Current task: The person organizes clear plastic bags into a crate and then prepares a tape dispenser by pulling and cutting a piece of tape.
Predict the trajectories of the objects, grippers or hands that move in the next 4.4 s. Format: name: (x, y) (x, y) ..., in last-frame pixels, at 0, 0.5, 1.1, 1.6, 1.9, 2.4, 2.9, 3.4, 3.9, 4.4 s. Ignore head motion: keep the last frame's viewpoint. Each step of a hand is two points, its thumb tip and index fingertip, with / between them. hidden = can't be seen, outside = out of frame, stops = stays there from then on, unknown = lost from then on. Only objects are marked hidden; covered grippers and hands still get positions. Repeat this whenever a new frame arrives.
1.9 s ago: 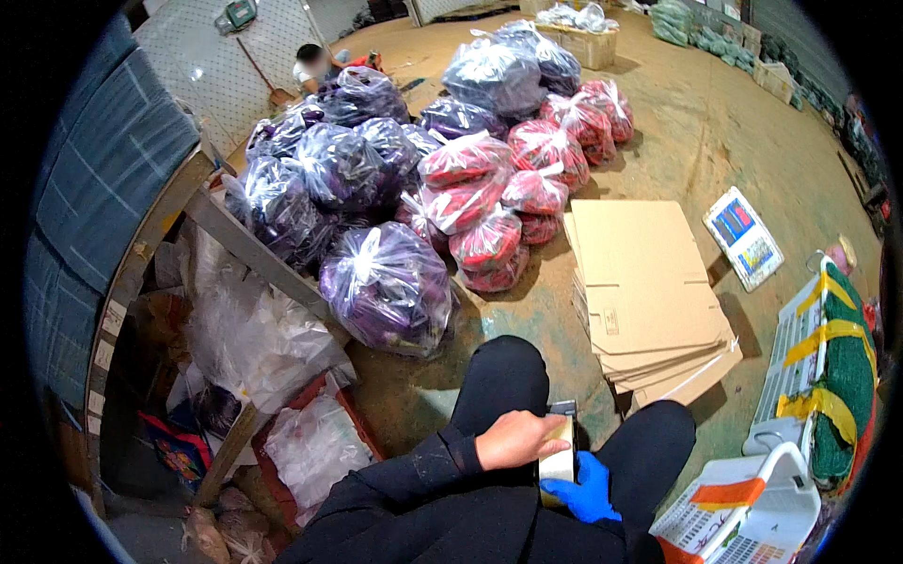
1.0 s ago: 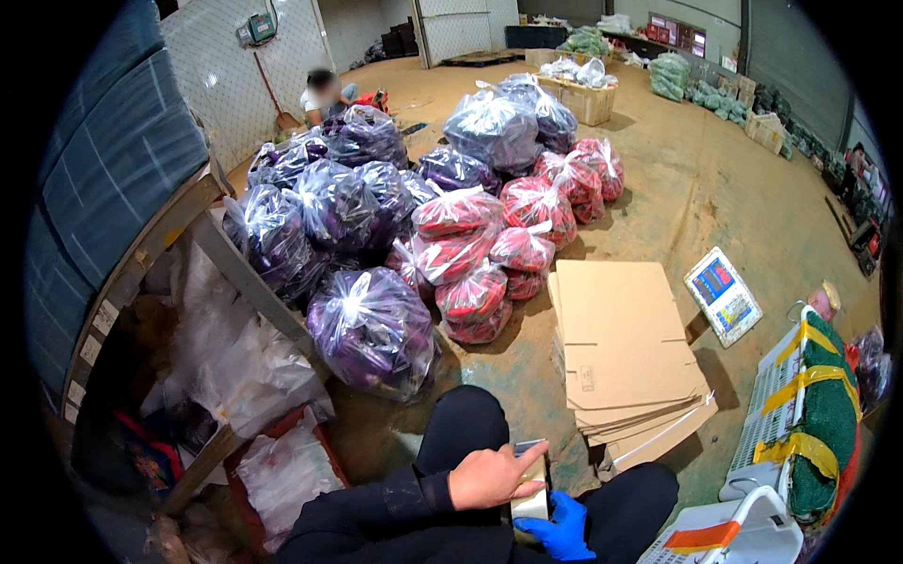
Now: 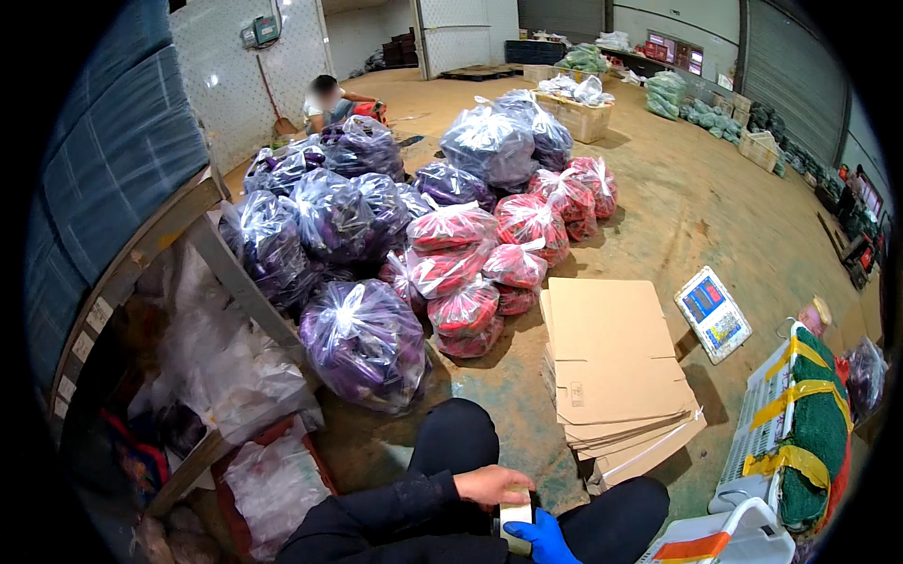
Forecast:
tape dispenser with clear tape roll: (516, 516) (510, 512) stops
left hand: (528, 501)/(528, 494) (521, 508)/(527, 503) (514, 510)/(521, 499) (504, 507)/(516, 500) (500, 507)/(516, 499) (498, 505)/(516, 498) (503, 508)/(515, 499) stops
right hand: (510, 527)/(509, 515) (503, 533)/(509, 516) (500, 533)/(505, 514) (491, 536)/(502, 508) (486, 537)/(504, 516) stops

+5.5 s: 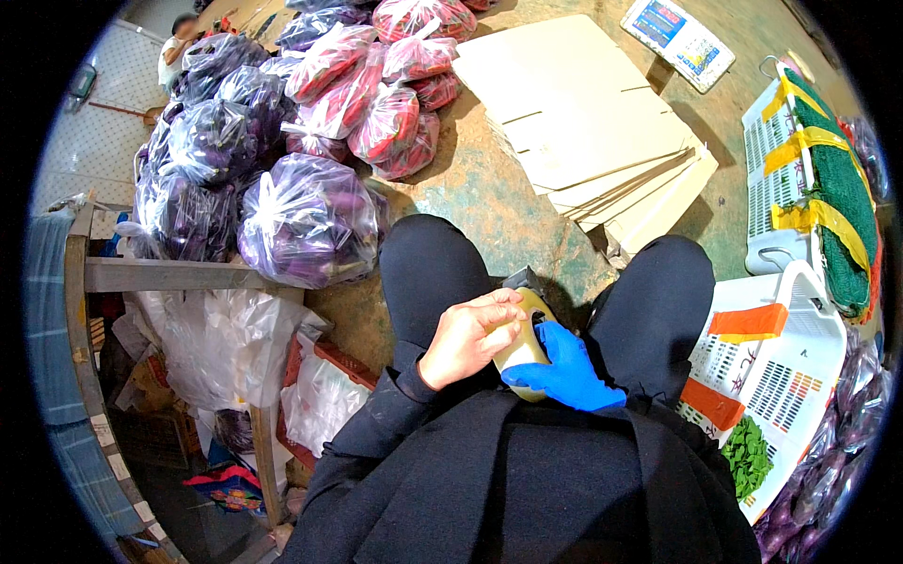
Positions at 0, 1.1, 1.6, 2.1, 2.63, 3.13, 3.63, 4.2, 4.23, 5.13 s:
left hand: (511, 327)/(520, 319) (510, 325)/(521, 316) (508, 325)/(522, 314) (507, 321)/(522, 298) (513, 326)/(521, 303) stops

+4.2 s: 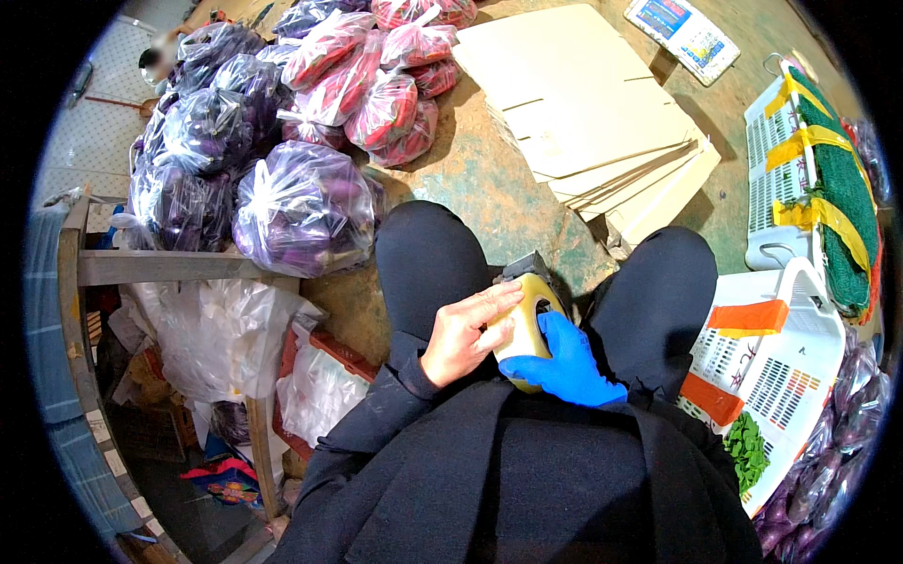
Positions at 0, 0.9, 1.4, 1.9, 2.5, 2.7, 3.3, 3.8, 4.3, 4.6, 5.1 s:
tape dispenser with clear tape roll: (529, 324) (525, 327) (526, 328) (525, 328) (525, 328) (531, 321) (533, 301) (532, 293) (542, 264) stops
left hand: (506, 320)/(518, 295) (503, 320)/(518, 297) (500, 322)/(520, 299) (501, 324)/(521, 300) (500, 322)/(521, 299) (489, 311)/(504, 283) (506, 332)/(505, 321) (498, 320)/(491, 324) (494, 295)/(488, 300) (496, 292)/(488, 294) (526, 298)/(498, 286)
right hand: (507, 363)/(527, 327) (507, 366)/(526, 329) (506, 367)/(526, 332) (508, 366)/(523, 326) (508, 366)/(523, 327) (506, 366)/(521, 327) (506, 365)/(527, 321) (505, 344)/(524, 310) (508, 314)/(526, 290) (509, 307)/(521, 284) (516, 316)/(532, 271)

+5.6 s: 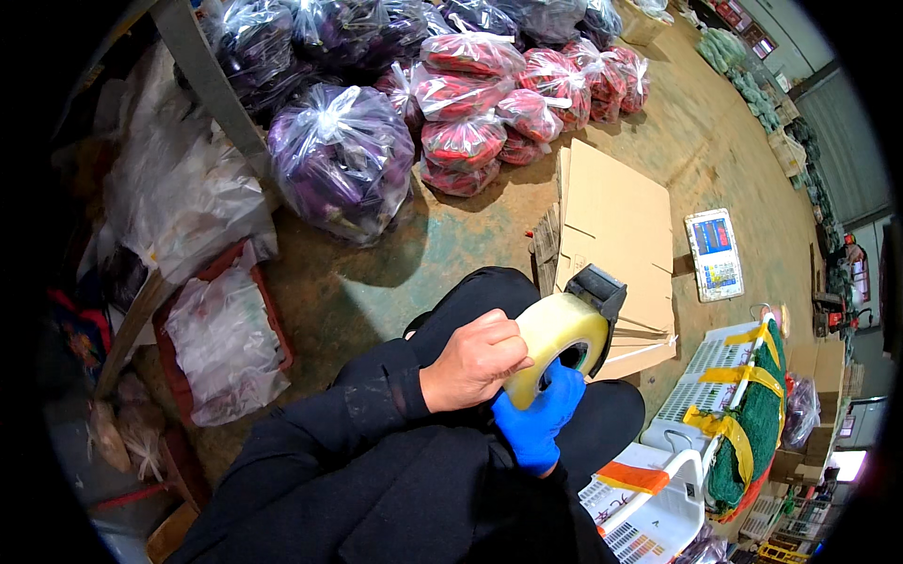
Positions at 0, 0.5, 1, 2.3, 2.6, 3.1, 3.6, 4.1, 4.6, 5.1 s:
tape dispenser with clear tape roll: (559, 343) (559, 338) (552, 338) (560, 360) (553, 377) (564, 396) (571, 422) (581, 425) (581, 439) (581, 448)
left hand: (530, 365)/(512, 362) (523, 339)/(504, 344) (517, 318)/(506, 337) (544, 358)/(524, 378) (530, 366)/(495, 372) (501, 339)/(470, 331) (491, 335)/(467, 324) (484, 322)/(461, 319) (477, 339)/(468, 345) (479, 344)/(455, 343)
right hand: (502, 381)/(537, 354) (509, 387)/(548, 352) (513, 396)/(554, 357) (543, 431)/(568, 382) (551, 444)/(567, 396) (581, 471)/(581, 416) (604, 493)/(591, 432) (631, 473)/(608, 422) (629, 499)/(608, 436) (621, 519)/(598, 464)

